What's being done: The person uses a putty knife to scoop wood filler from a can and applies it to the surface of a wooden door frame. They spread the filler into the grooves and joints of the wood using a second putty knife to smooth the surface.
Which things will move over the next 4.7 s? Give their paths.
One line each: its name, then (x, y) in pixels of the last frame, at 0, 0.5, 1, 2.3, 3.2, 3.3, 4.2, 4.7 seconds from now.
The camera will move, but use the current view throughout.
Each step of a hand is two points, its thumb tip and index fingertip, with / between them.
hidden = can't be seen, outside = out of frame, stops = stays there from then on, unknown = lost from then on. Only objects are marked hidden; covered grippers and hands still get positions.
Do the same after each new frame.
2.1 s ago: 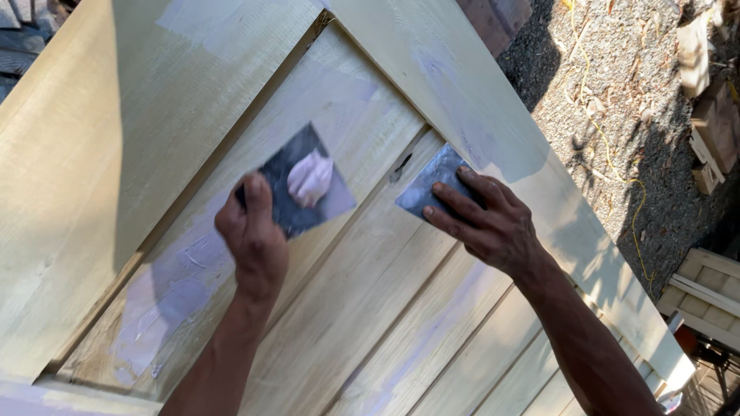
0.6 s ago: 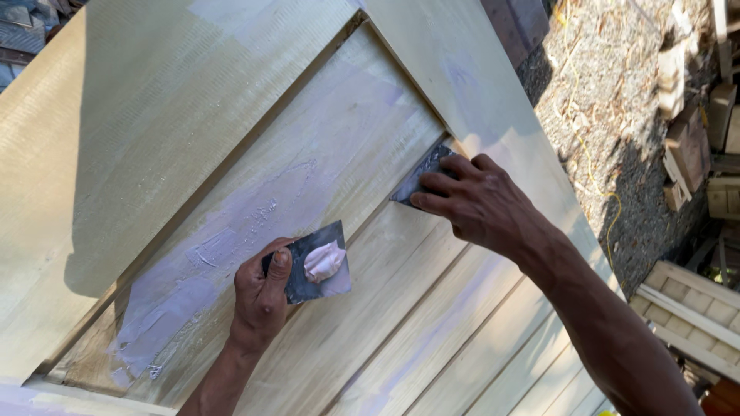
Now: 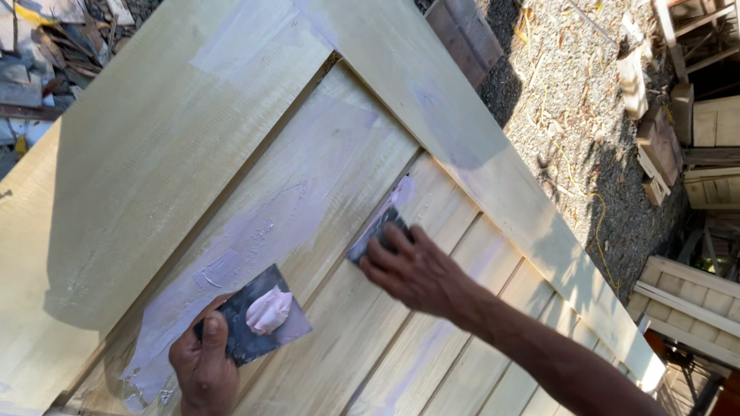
wide metal scraper with a blob of pink filler: (257, 315) (302, 262) (383, 230) (309, 276) stops
small metal scraper blade: (379, 237) (409, 280) (410, 246) (416, 194) (421, 169) (423, 167) (439, 183) (428, 170)
left hand: (212, 320)/(227, 295) (276, 257)/(296, 241) (370, 221)/(380, 209) (285, 266)/(302, 253) (276, 263)/(300, 250) (278, 263)/(301, 251) (282, 267)/(304, 255) (284, 267)/(304, 253)
right hand: (391, 274)/(370, 258) (430, 307)/(401, 296) (427, 275)/(406, 264) (433, 222)/(403, 217) (431, 203)/(407, 195) (433, 199)/(409, 191) (448, 212)/(421, 199) (434, 195)/(411, 189)

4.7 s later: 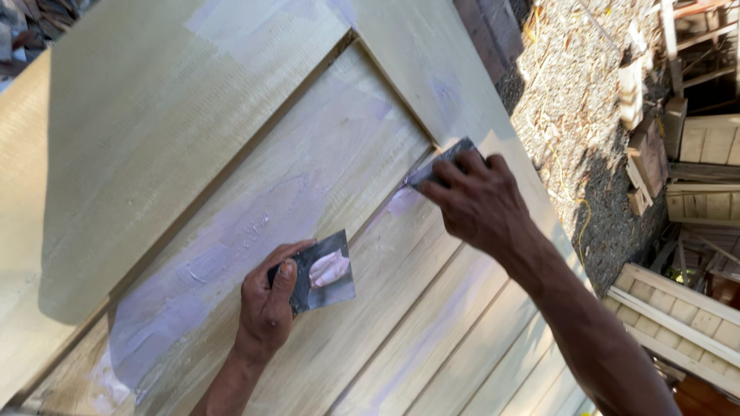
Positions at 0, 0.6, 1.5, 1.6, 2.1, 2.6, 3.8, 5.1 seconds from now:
wide metal scraper with a blob of pink filler: (313, 274) (318, 267) (363, 249) (367, 248) (305, 212) (310, 272) (312, 276) (268, 304)
small metal scraper blade: (444, 166) (445, 212) (426, 268) (420, 264) (426, 233) (424, 181) (423, 189) (423, 159)
left hand: (290, 261)/(310, 246) (293, 256)/(312, 242) (347, 233)/(361, 241) (355, 233)/(366, 242) (266, 208)/(281, 216) (291, 267)/(303, 257) (298, 265)/(312, 256) (244, 293)/(264, 288)
right hand: (448, 192)/(424, 185) (447, 228)/(443, 208) (433, 302)/(410, 293) (422, 300)/(402, 291) (428, 260)/(404, 250) (428, 214)/(406, 203) (428, 219)/(405, 211) (445, 161)/(422, 159)

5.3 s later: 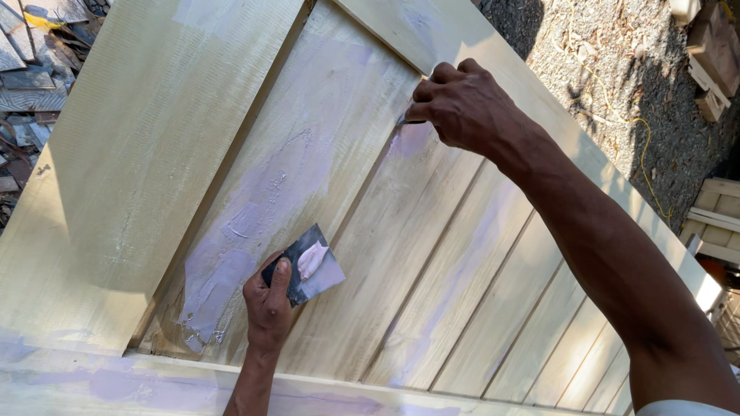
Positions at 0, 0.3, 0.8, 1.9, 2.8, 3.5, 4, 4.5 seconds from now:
wide metal scraper with a blob of pink filler: (304, 266) (305, 268) (305, 266) (306, 267) (305, 261) (304, 271) (302, 273) (285, 280)
small metal scraper blade: (414, 117) (403, 129) (403, 132) (435, 137) (398, 89) (380, 117) hidden hidden
left hand: (283, 260)/(299, 260) (285, 262)/(301, 259) (285, 258)/(302, 259) (288, 258)/(303, 256) (289, 256)/(301, 250) (290, 264)/(301, 252) (288, 264)/(301, 252) (257, 274)/(274, 263)
right hand: (432, 115)/(410, 119) (430, 129)/(402, 133) (428, 134)/(396, 138) (449, 168)/(423, 159) (436, 86)/(436, 102) (418, 120)/(413, 124) (403, 130)/(402, 148) (363, 221)/(371, 235)

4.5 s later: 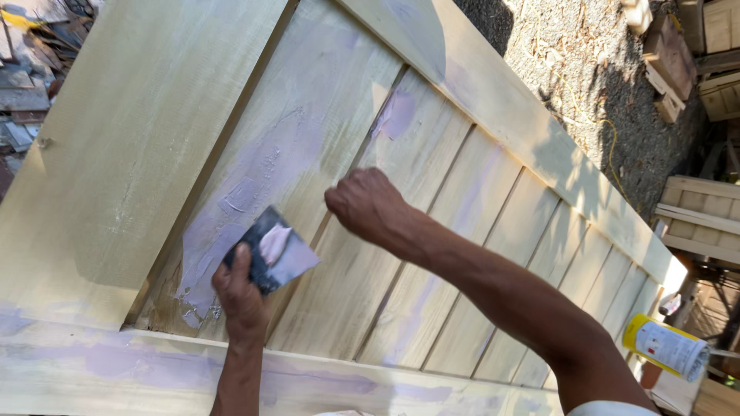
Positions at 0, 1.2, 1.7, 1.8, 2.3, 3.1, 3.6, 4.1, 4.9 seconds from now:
wide metal scraper with a blob of pink filler: (272, 251) (305, 243) (306, 242) (306, 241) (307, 240) (304, 229) (306, 226) (304, 221) (303, 219)
small metal scraper blade: hidden (385, 94) (385, 85) (388, 86) (390, 93) (428, 128) (411, 88) (369, 94) (406, 96)
left hand: (243, 244)/(260, 236) (285, 229)/(303, 234) (286, 228)/(302, 234) (287, 226)/(301, 233) (289, 226)/(304, 236) (288, 208)/(303, 222) (290, 207)/(302, 222) (286, 204)/(301, 215) (286, 203)/(301, 214)
right hand: (345, 195)/(353, 208) (410, 99)/(383, 101) (407, 102)/(376, 100) (414, 105)/(383, 99) (414, 113)/(382, 109) (443, 144)/(411, 139) (422, 109)/(396, 105) (395, 96)/(377, 91) (422, 133)/(398, 115)

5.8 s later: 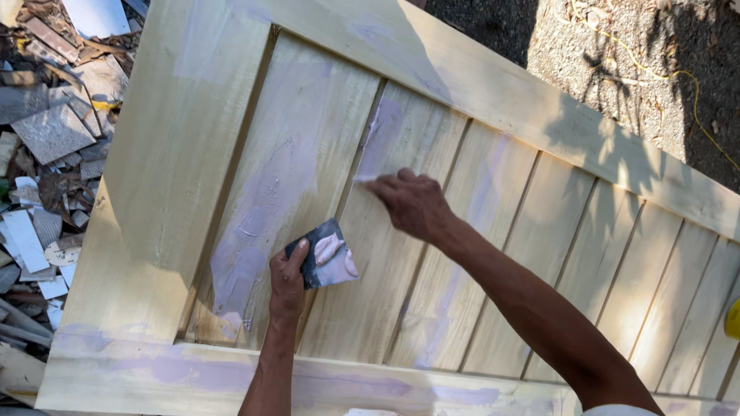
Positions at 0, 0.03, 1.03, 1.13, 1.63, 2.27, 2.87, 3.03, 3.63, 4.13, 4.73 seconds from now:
wide metal scraper with a blob of pink filler: (321, 254) (320, 255) (282, 310) (279, 319) (272, 322) (310, 340) (383, 385) (374, 391) (417, 345) (492, 367) (452, 396)
small metal scraper blade: (369, 180) (371, 171) (382, 206) (371, 194) (360, 176) (413, 345) outside outside (563, 361) (578, 407) (500, 402)
left hand: (304, 240)/(319, 245) (304, 240)/(318, 246) (252, 307)/(255, 286) (249, 313)/(255, 293) (244, 316)/(256, 302) (283, 327)/(298, 318) (348, 377)/(362, 371) (342, 388)/(358, 366) (393, 332)/(403, 330) (487, 350)/(485, 358) (426, 401)/(435, 384)
right hand: (381, 189)/(367, 177) (382, 185)/(369, 174) (387, 197)/(385, 187) (380, 181)/(377, 171) (373, 159)/(380, 145) (434, 351)/(440, 325) outside outside (577, 366)/(581, 354) outside outside

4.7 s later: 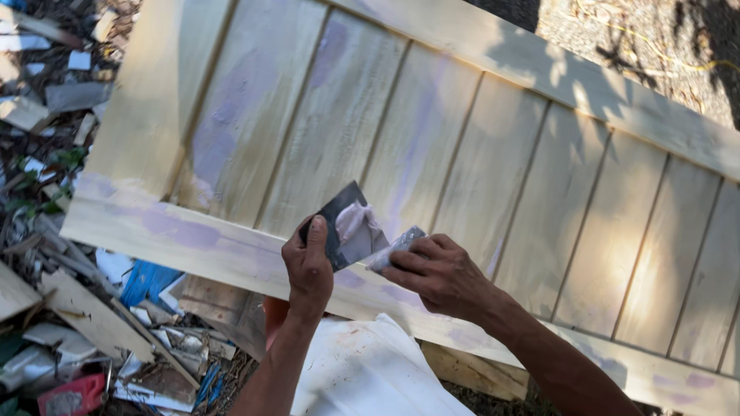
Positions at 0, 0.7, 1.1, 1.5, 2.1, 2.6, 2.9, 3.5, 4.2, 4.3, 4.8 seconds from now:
wide metal scraper with a blob of pink filler: (345, 228) (197, 373) (204, 362) (194, 359) (207, 353) (221, 330) (225, 342) (234, 300) (249, 289) (250, 298) (268, 262)
small metal scraper blade: (397, 251) (249, 212) (229, 207) (216, 208) (217, 206) (237, 187) (261, 189) (296, 204) (255, 184) (260, 190) (298, 225)
left hand: (314, 216)/(335, 222) (156, 404)/(168, 377) (214, 369)/(171, 383) (208, 360)/(161, 377) (164, 377)/(184, 352) (189, 351)/(197, 339) (188, 360)/(200, 338) (201, 310)/(211, 293) (222, 303)/(224, 288) (219, 310)/(224, 293) (243, 268)/(267, 275)
right hand: (407, 274)/(385, 269) (265, 205)/(250, 212) (247, 213)/(234, 211) (233, 208)/(217, 210) (237, 208)/(222, 208) (253, 206)/(236, 203) (276, 209)/(255, 208) (308, 228)/(295, 225) (255, 204)/(256, 204) (282, 222)/(274, 219) (321, 240)/(292, 246)

